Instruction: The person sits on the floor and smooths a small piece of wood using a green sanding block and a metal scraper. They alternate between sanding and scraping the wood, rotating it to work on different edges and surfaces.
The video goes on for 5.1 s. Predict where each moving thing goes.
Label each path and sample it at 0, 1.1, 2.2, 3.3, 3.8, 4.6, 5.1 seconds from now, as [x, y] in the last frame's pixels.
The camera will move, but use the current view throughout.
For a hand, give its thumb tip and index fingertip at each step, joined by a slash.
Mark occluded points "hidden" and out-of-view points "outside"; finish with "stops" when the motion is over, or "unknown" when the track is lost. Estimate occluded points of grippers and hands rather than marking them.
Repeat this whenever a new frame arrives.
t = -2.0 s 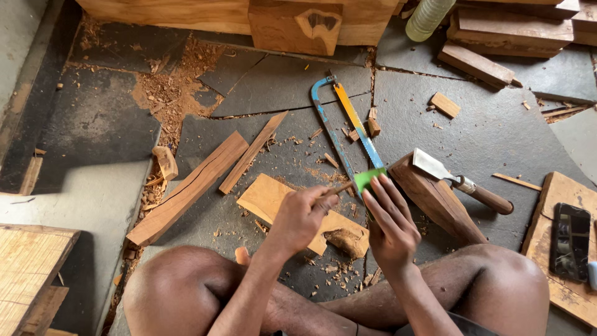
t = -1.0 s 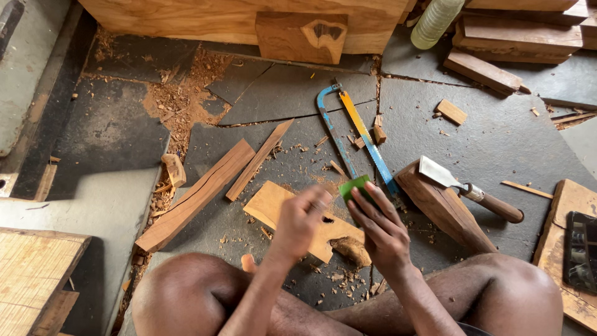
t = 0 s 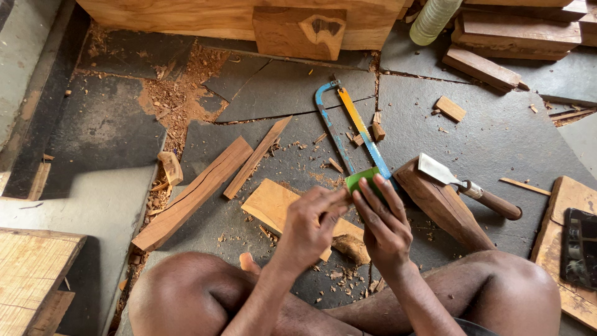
small thin piece of brown wood: [334, 199] [340, 198] [331, 191] [339, 196] [342, 190] [345, 194] [347, 198]
green sandpaper piece: [362, 181] [372, 180] [361, 177] [371, 179] [391, 189] [391, 191] [385, 195]
left hand: [345, 209]/[348, 191] [346, 208]/[350, 186] [331, 199]/[343, 181] [340, 206]/[349, 187] [334, 201]/[342, 179] [352, 201]/[347, 180] [352, 206]/[353, 187]
right hand: [361, 204]/[354, 193] [373, 203]/[364, 190] [360, 207]/[352, 190] [365, 205]/[358, 194] [386, 208]/[379, 202] [384, 203]/[416, 181] [377, 200]/[391, 192]

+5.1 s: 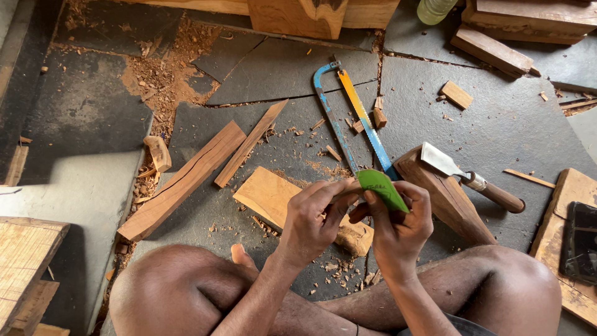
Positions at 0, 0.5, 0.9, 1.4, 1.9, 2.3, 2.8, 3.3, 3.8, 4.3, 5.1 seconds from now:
small thin piece of brown wood: [341, 192] [344, 180] [338, 194] [329, 175] [337, 192] [341, 187] [338, 196] [346, 194] [338, 201] [339, 197] [348, 207]
green sandpaper piece: [382, 189] [395, 192] [385, 199] [378, 214] [380, 194] [403, 196] [384, 194] [398, 200] [382, 202] [453, 193] [387, 204]
left hand: [347, 201]/[348, 181] [340, 193]/[339, 174] [349, 200]/[350, 185] [329, 182]/[328, 174] [349, 196]/[351, 184] [344, 193]/[342, 183] [345, 200]/[346, 191] [343, 197]/[345, 192] [354, 203]/[356, 196] [337, 199]/[340, 196] [347, 201]/[350, 210]
right hand: [373, 195]/[388, 187] [388, 194]/[398, 189] [382, 196]/[391, 194] [376, 206]/[388, 208] [377, 191]/[390, 191] [397, 192]/[411, 190] [378, 188]/[389, 184] [393, 195]/[403, 184] [373, 196]/[384, 186] [442, 174]/[446, 177] [383, 195]/[394, 188]

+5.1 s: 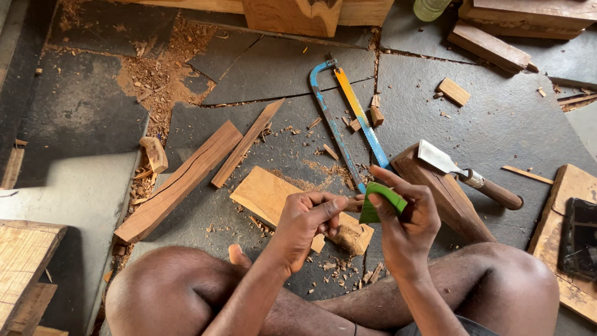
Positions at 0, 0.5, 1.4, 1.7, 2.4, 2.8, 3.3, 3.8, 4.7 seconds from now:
small thin piece of brown wood: [343, 205] [329, 183] [343, 194] [343, 198] [347, 195] [349, 200] [294, 161] [305, 183] [318, 178]
green sandpaper piece: [382, 202] [386, 205] [383, 209] [375, 207] [381, 207] [381, 211] [368, 224] [379, 203] [379, 203]
wide metal chisel with wooden handle: [468, 175] [468, 175] [468, 175] [468, 175] [468, 175] [468, 175] [468, 175] [468, 175] [537, 228]
left hand: [342, 199]/[346, 208] [325, 187]/[329, 183] [338, 197]/[342, 195] [337, 198]/[342, 202] [347, 205]/[352, 193] [346, 212]/[357, 199] [287, 171]/[293, 166] [303, 192]/[312, 167] [312, 182]/[306, 180]
right hand: [378, 193]/[390, 186] [383, 195]/[392, 192] [384, 201]/[395, 200] [377, 198]/[387, 200] [381, 197]/[387, 194] [376, 198]/[384, 194] [363, 216]/[360, 206] [412, 191]/[449, 148] [559, 190]/[569, 157]

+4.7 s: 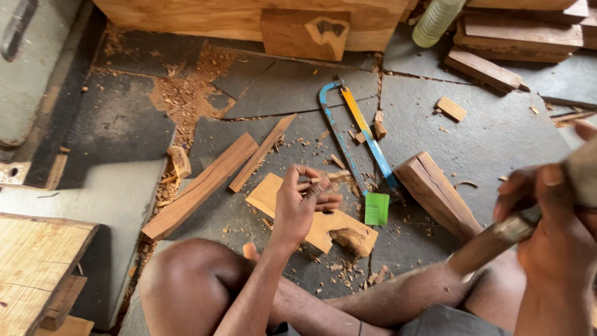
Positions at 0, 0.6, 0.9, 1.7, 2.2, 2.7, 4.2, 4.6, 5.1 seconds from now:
small thin piece of brown wood: [326, 178] [332, 156] [353, 172] [374, 177] [376, 177] [381, 177] [375, 177] [376, 181] [370, 176]
wide metal chisel with wooden handle: [527, 221] [390, 283] [383, 298] [394, 296] [392, 289] [388, 283] [391, 292] [391, 291] [386, 290]
left hand: [321, 181]/[316, 179] [328, 186]/[337, 156] [339, 188]/[357, 159] [368, 225]/[371, 169] [370, 219]/[370, 176] [374, 210]/[376, 180] [363, 208]/[369, 176] [365, 210]/[371, 183] [364, 214]/[367, 176]
right hand: [543, 184]/[554, 157] [387, 232]/[381, 220] [373, 241]/[368, 226] [375, 238]/[369, 230] [381, 232]/[374, 223] [381, 227]/[382, 223] [378, 235]/[371, 228] [379, 233]/[376, 228] [371, 234]/[370, 228]

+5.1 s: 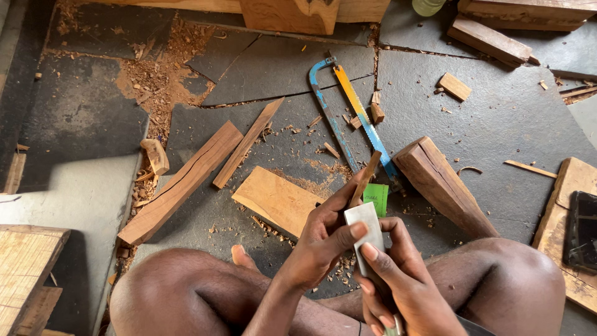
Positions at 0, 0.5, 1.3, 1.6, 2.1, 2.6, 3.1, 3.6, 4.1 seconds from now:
small thin piece of brown wood: [366, 179] [371, 183] [373, 182] [373, 185] [374, 183] [378, 183] [376, 185] [355, 184] [357, 189]
wide metal chisel with wooden handle: [385, 302] [390, 307] [396, 307] [395, 303] [394, 308] [398, 304] [392, 298] [391, 288] [395, 297]
left hand: [361, 227]/[362, 176] [370, 255]/[366, 176] [371, 247]/[364, 181] [372, 242]/[367, 179] [370, 251]/[367, 176] [376, 239]/[371, 183] [376, 228]/[372, 183] [342, 195]/[367, 189] [347, 203]/[364, 194]
right hand: [368, 244]/[366, 235] [370, 251]/[364, 246] [375, 247]/[370, 244] [380, 245]/[375, 240] [374, 250]/[370, 247] [381, 243]/[376, 236] [381, 239]/[383, 229] [387, 231]/[393, 222] [385, 235]/[384, 227]

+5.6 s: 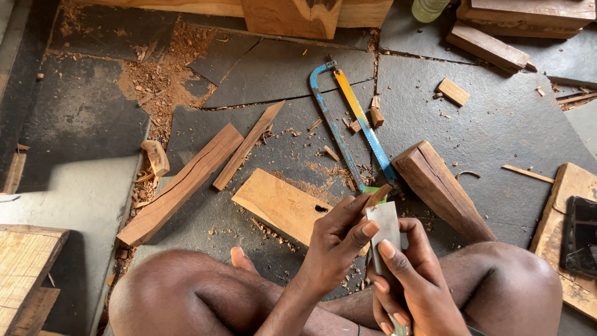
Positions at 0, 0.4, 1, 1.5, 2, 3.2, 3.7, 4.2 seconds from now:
small thin piece of brown wood: [373, 200] [372, 199] [357, 192] [368, 188] [346, 190] [382, 209] [371, 184] [376, 185]
wide metal chisel with wooden handle: [396, 302] [392, 298] [389, 297] [387, 299] [390, 300] [415, 266] [389, 302] [392, 301]
left hand: [375, 224]/[379, 193] [372, 219]/[378, 192] [347, 202]/[370, 186] [352, 210]/[374, 190] [342, 198]/[363, 192] [368, 229]/[381, 215] [340, 206]/[359, 186] [365, 222]/[366, 184]
right hand: [388, 244]/[383, 235] [382, 242]/[386, 229] [380, 240]/[381, 230] [371, 240]/[371, 231] [372, 245]/[377, 232] [423, 217]/[418, 207] [372, 244]/[365, 229] [375, 243]/[364, 232]

